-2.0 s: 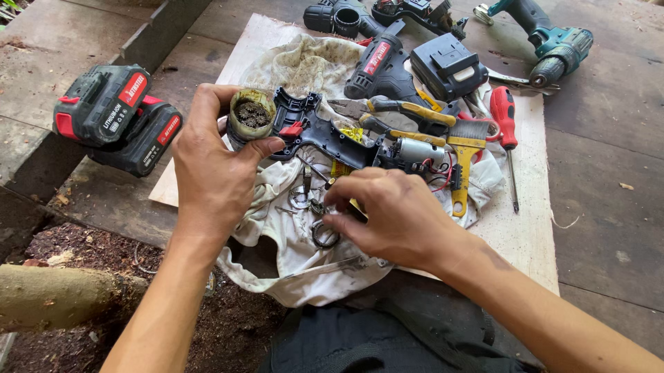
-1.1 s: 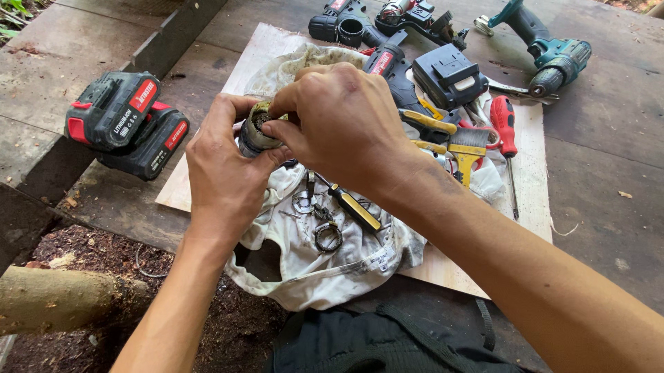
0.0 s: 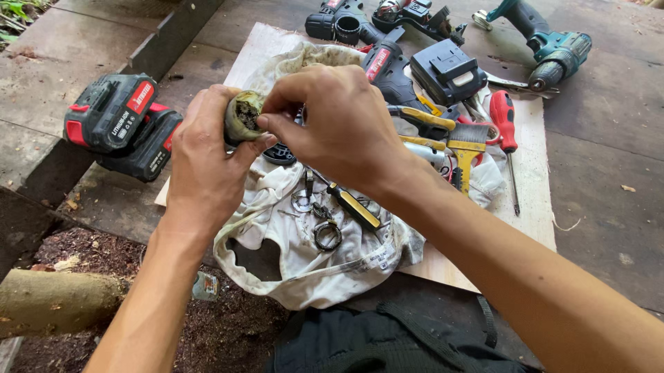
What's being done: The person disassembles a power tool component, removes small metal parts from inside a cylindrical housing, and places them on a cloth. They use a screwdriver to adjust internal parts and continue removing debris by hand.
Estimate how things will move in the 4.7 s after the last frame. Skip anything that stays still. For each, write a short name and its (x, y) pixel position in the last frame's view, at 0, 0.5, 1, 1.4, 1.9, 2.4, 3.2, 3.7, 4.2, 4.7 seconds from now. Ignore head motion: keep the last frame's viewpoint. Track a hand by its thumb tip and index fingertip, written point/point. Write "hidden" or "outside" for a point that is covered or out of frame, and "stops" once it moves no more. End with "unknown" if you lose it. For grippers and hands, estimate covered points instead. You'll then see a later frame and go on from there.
greasy cylindrical gearbox housing: (243, 117) (230, 128) (223, 128) (227, 130) (234, 146) (239, 147) (210, 132) (208, 133) (194, 133) (185, 131)
small metal gear carrier: (247, 114) (234, 124) (227, 126) hidden hidden hidden (221, 120) (241, 134) (258, 146) (269, 140)
dark round metal disc: hidden hidden hidden hidden hidden hidden hidden (214, 130) (198, 131) (188, 129)
left hand: (274, 135)/(241, 97) (252, 138)/(227, 106) (256, 143)/(224, 112) (248, 151)/(231, 108) (213, 135)/(238, 120) (218, 132)/(243, 119) (233, 150)/(210, 97) (242, 149)/(213, 99) (238, 152)/(206, 101) (232, 150)/(197, 99)
right hand: (269, 118)/(268, 106) (247, 133)/(256, 132) (248, 122)/(234, 109) (248, 125)/(244, 117) (261, 133)/(240, 124) (264, 138)/(245, 129) (222, 120)/(220, 108) (242, 120)/(233, 113) (253, 164)/(251, 136) (272, 120)/(257, 147)

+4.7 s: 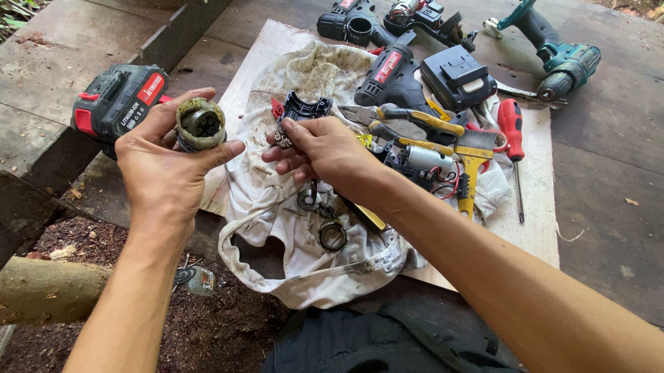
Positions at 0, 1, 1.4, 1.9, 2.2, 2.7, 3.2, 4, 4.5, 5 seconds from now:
greasy cylindrical gearbox housing: (200, 125) (217, 127) (220, 132) (211, 127) (213, 130) (215, 131) (253, 146) (264, 150) (256, 127) (237, 118)
small metal gear carrier: (282, 138) (275, 174) stops
dark round metal disc: (203, 123) (225, 126) (228, 129) (262, 104) (271, 136) (260, 161) hidden hidden hidden hidden
left hand: (246, 146)/(213, 93) (261, 153)/(235, 94) (262, 159)/(240, 96) (252, 156)/(230, 91) (249, 162)/(230, 98) (246, 167)/(228, 100) (255, 120)/(256, 119) (257, 123)/(278, 123) (264, 105)/(261, 105) (240, 116)/(261, 85)
right hand: (285, 117)/(269, 143) (236, 121)/(228, 100) (233, 125)/(237, 105) (273, 101)/(276, 101) (273, 128)/(276, 121) (256, 146)/(255, 141) (277, 114)/(245, 122) (269, 104)/(253, 104) (281, 125)/(249, 124) (285, 121)/(249, 128)

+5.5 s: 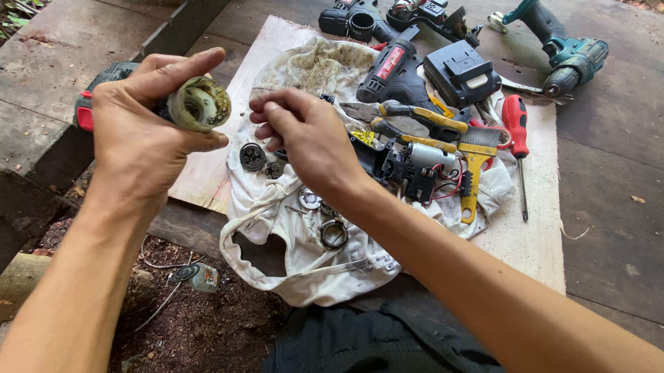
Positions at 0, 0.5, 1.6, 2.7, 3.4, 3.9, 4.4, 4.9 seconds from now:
greasy cylindrical gearbox housing: (198, 106) (196, 108) (216, 118) (215, 112) (220, 114) (217, 113) (217, 115) (217, 119)
left hand: (236, 146)/(219, 54) (229, 147)/(223, 62) (243, 156)/(248, 78) (250, 149)/(235, 65) (256, 151)/(246, 71) (248, 146)/(238, 64) (251, 151)/(240, 68) (255, 152)/(235, 75)
right hand: (267, 102)/(251, 105) (235, 135)/(220, 91) (233, 158)/(228, 121) (235, 146)/(223, 113) (249, 146)/(230, 118) (231, 150)/(216, 117) (248, 149)/(229, 124) (240, 155)/(220, 128)

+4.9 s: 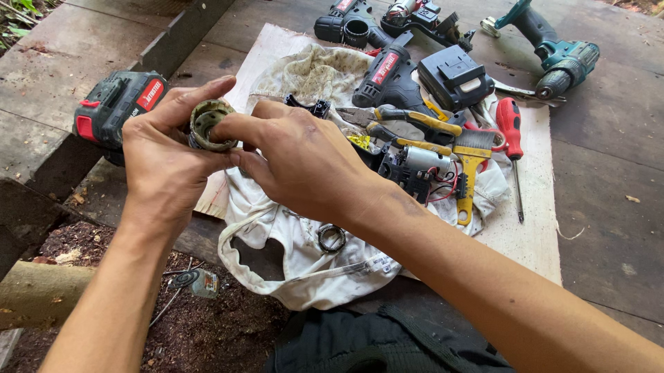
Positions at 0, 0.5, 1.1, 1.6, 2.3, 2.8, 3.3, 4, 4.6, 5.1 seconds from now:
greasy cylindrical gearbox housing: (212, 125) (222, 138) (228, 143) (230, 141) (223, 142) (226, 147) (224, 148) (218, 142) stops
yellow and black screwdriver: hidden hidden hidden hidden hidden (361, 214) (354, 205) (305, 149) (285, 134) (277, 135)
left hand: (250, 157)/(229, 81) (264, 160)/(241, 95) (261, 171)/(250, 104) (257, 176)/(254, 104) (253, 177)/(246, 103) (256, 179)/(248, 105) (254, 179)/(243, 107) (252, 174)/(236, 99) (248, 170)/(236, 98) (248, 165)/(231, 95)
right hand: (235, 160)/(215, 134) (250, 156)/(228, 125) (259, 168)/(240, 148) (272, 149)/(236, 132) (257, 153)/(248, 137) (308, 151)/(307, 141) (332, 170)/(339, 164) (291, 160)/(309, 142) (264, 153)/(269, 115) (255, 152)/(264, 119)

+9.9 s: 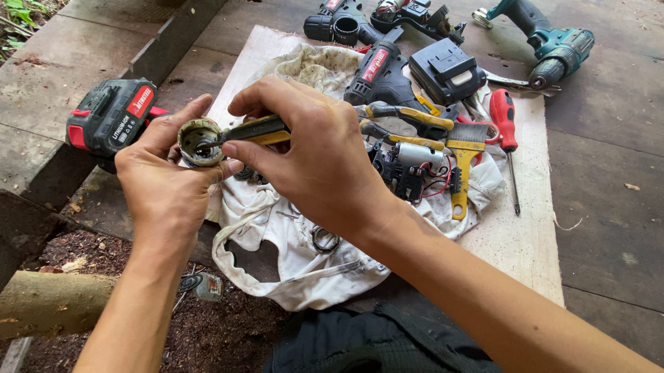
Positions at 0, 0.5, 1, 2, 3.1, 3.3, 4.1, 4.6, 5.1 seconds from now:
yellow and black screwdriver: (252, 132) (254, 133) (247, 122) (253, 131) (254, 121) (250, 113) (252, 117) (251, 127) (249, 116)
right hand: (230, 145)/(238, 108) (233, 147)/(240, 107) (223, 134)/(234, 98) (235, 148)/(226, 83) (232, 141)/(230, 75) (222, 127)/(229, 62) (229, 125)/(238, 72) (238, 139)/(232, 60) (233, 130)/(235, 62)

